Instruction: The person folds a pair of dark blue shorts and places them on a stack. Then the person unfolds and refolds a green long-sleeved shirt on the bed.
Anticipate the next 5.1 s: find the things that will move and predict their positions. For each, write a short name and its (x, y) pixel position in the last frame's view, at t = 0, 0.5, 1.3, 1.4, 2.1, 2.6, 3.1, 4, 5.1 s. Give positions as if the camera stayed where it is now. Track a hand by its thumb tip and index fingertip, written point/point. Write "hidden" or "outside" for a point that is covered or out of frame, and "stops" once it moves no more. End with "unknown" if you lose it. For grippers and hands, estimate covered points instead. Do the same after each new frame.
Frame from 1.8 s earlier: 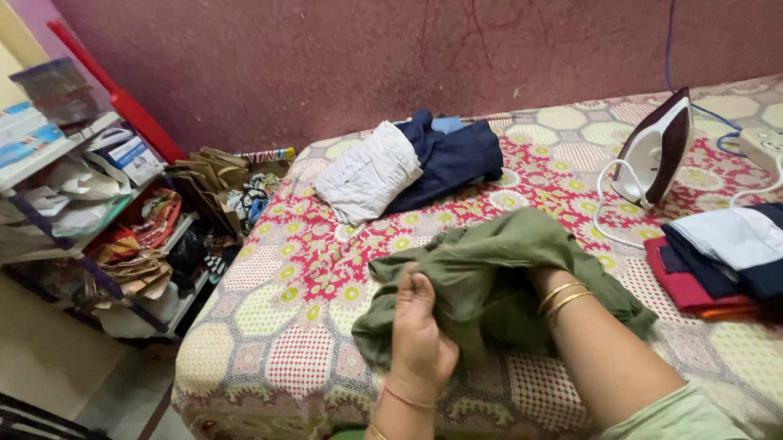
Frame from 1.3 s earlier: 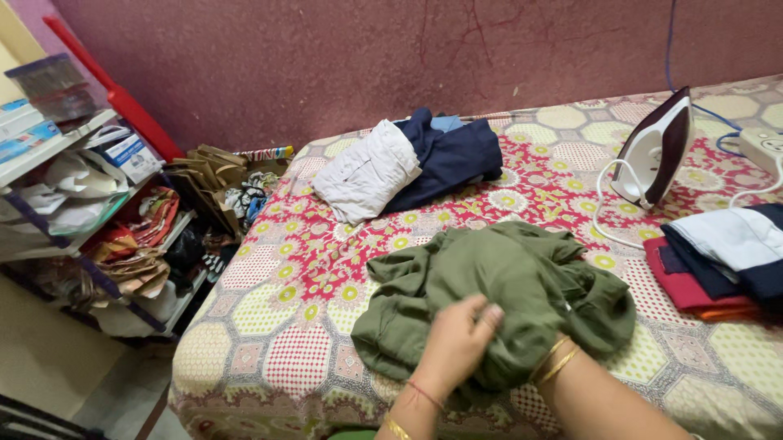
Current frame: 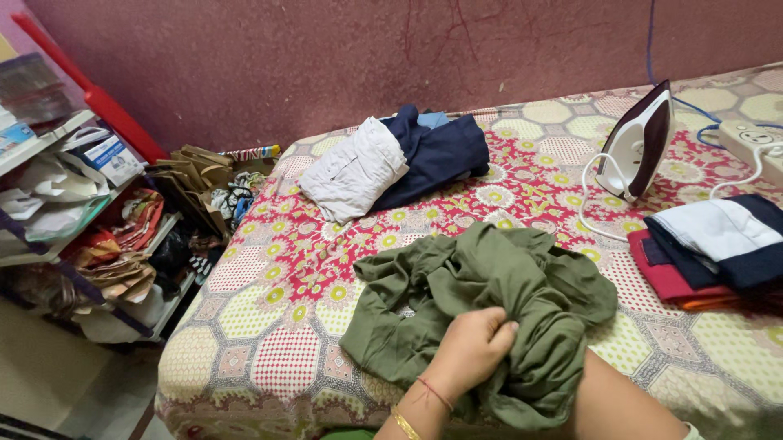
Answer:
green long-sleeved shirt: (489, 299) (488, 305) (478, 282) (477, 283) (483, 288) (439, 271) (444, 282) (430, 280) (440, 299)
left hand: (517, 326)/(499, 334) (469, 308)/(436, 260) (377, 186)/(381, 179) (371, 176)/(374, 172) (428, 246)/(438, 227) (488, 309)/(479, 259) (448, 337)/(447, 325) (419, 388)/(451, 381) (400, 291)/(399, 270)
right hand: (504, 287)/(486, 280) (520, 287)/(499, 278) (537, 288)/(513, 282) (534, 304)/(510, 300) (540, 263)/(515, 260) (510, 293)/(490, 276) (571, 308)/(572, 293) (464, 286)/(446, 278) (419, 283)/(415, 274)

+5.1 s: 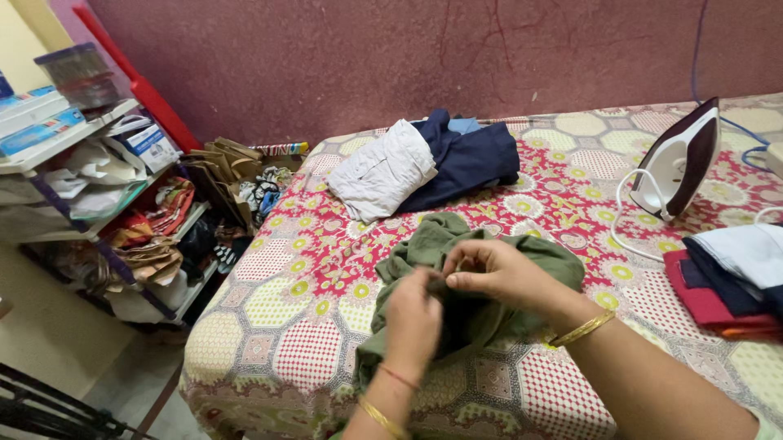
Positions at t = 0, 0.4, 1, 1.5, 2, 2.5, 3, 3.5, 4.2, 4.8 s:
green long-sleeved shirt: (471, 306) (438, 288) (445, 292) (453, 268) (458, 298) (465, 299) (466, 313) (452, 318) (462, 317) (470, 322)
left hand: (430, 295)/(430, 273) (356, 240)/(357, 225) (381, 272)/(383, 255) (320, 272)/(325, 255) (378, 303)/(367, 288) (378, 307)/(372, 284) (377, 325)/(372, 312) (399, 304)/(379, 288) (441, 377)/(432, 353) (442, 376)/(431, 360)
right hand: (451, 288)/(447, 278) (509, 290)/(496, 260) (450, 233)/(447, 208) (562, 193)/(548, 180) (478, 277)/(477, 257) (473, 364)/(470, 358) (407, 299)/(400, 294) (452, 288)/(443, 262) (489, 301)/(483, 292) (502, 297)/(489, 298)

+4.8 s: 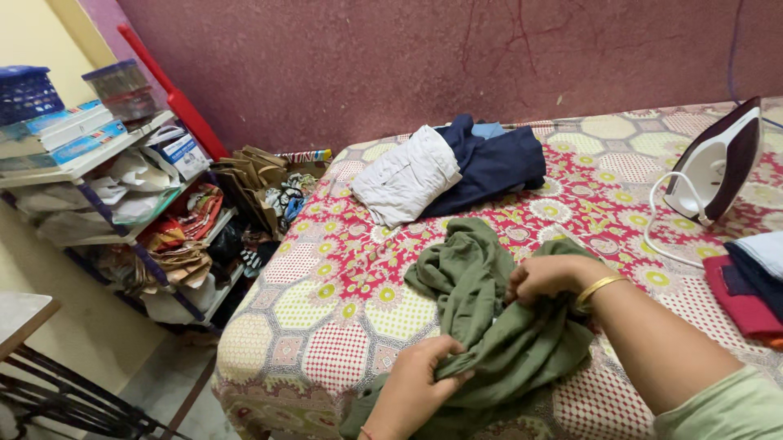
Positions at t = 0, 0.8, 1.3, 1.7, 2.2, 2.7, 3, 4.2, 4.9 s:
green long-sleeved shirt: (495, 324) (531, 274) (577, 268) (546, 280) (553, 286) (521, 260) (539, 139) (520, 94) (512, 235)
left hand: (470, 375)/(458, 359) (404, 260)/(404, 258) (555, 300)/(547, 286) (447, 291)/(434, 257) (458, 293)/(447, 272) (384, 195)/(381, 198) (355, 23)/(354, 27) (331, 25)/(319, 11) (372, 341)/(365, 325)
right hand: (527, 299)/(513, 300) (630, 111)/(640, 100) (662, 133)/(665, 122) (659, 156)/(668, 145) (657, 164)/(660, 153) (648, 165)/(645, 162) outside outside (641, 314)/(637, 305)

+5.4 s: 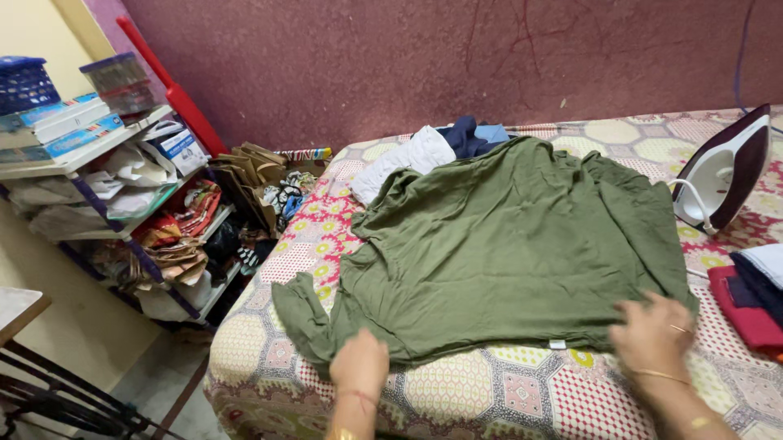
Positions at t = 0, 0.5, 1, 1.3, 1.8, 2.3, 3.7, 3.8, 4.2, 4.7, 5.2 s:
green long-sleeved shirt: (514, 254) (519, 249) (517, 251) (511, 251) (519, 259) (514, 264) (499, 219) (510, 227) (512, 245) (490, 303) (486, 296)
left hand: (379, 345)/(369, 346) (346, 291)/(345, 282) (338, 272)/(331, 277) (313, 312)/(316, 305) (324, 327)/(315, 311) (323, 331)/(318, 307) (230, 230)/(225, 228) (174, 217)/(170, 218) (185, 108)/(173, 117) (328, 243)/(324, 237) (384, 255)/(374, 236)
right hand: (619, 329)/(620, 306) (518, 329)/(521, 304) (523, 328)/(523, 308) (520, 335)/(523, 308) (550, 369)/(556, 358) (555, 307)/(546, 282) (738, 146)/(742, 150) (765, 118)/(769, 120) (738, 43)/(748, 41) (572, 224)/(577, 231) (528, 239)/(538, 224)

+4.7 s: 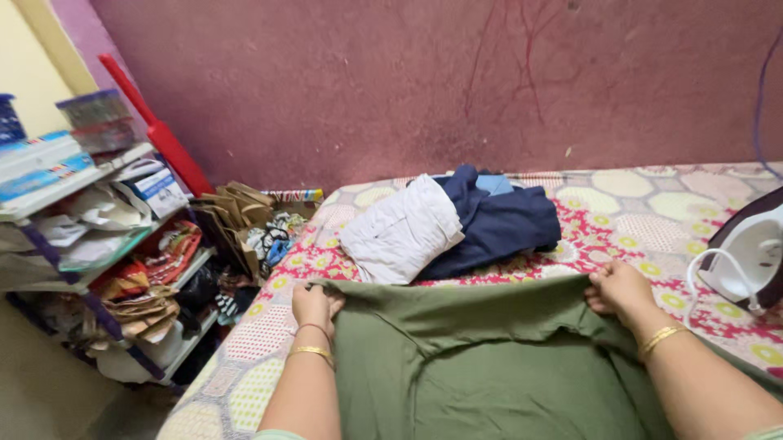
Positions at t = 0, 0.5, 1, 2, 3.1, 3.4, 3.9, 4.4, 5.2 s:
green long-sleeved shirt: (502, 361) (497, 352) (509, 333) (573, 364) (567, 358) (559, 337) (567, 346) (603, 363) (595, 381)
left hand: (320, 286)/(316, 280) (382, 301)/(372, 280) (403, 316)/(387, 305) (431, 277)/(416, 257) (598, 407)/(569, 364) (600, 409)/(570, 366) (586, 409)/(548, 361) outside/(320, 424) outside
right hand: (589, 271)/(595, 279) (541, 286)/(551, 270) (534, 314)/(549, 286) (549, 425)/(550, 385) outside outside (600, 409)/(604, 371) outside/(554, 430) outside

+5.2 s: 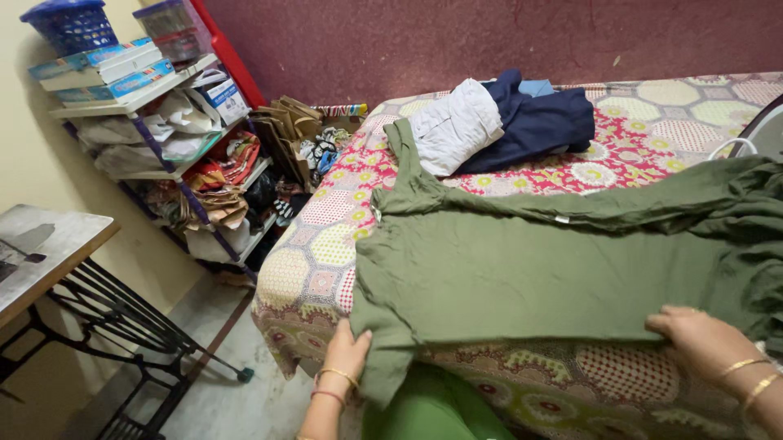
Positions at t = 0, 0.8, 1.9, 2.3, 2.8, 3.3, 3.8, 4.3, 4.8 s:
green long-sleeved shirt: (575, 263) (565, 221) (548, 225) (549, 223) (544, 245) (551, 250) (546, 253) (538, 251) (515, 248)
left hand: (370, 331)/(355, 319) (358, 245)/(351, 239) (357, 255)/(348, 247) (317, 253)/(318, 247) (324, 277)/(314, 268) (321, 275)/(315, 274) (357, 272)/(360, 260) (353, 275)/(359, 261) (352, 280)/(340, 255)
right hand: (673, 346)/(654, 327) (544, 272)/(546, 250) (565, 264)/(559, 254) (568, 264)/(567, 257) (574, 273)/(596, 236) (624, 256)/(633, 253) (561, 268)/(572, 260) (404, 295)/(423, 294) (542, 216)/(538, 208)

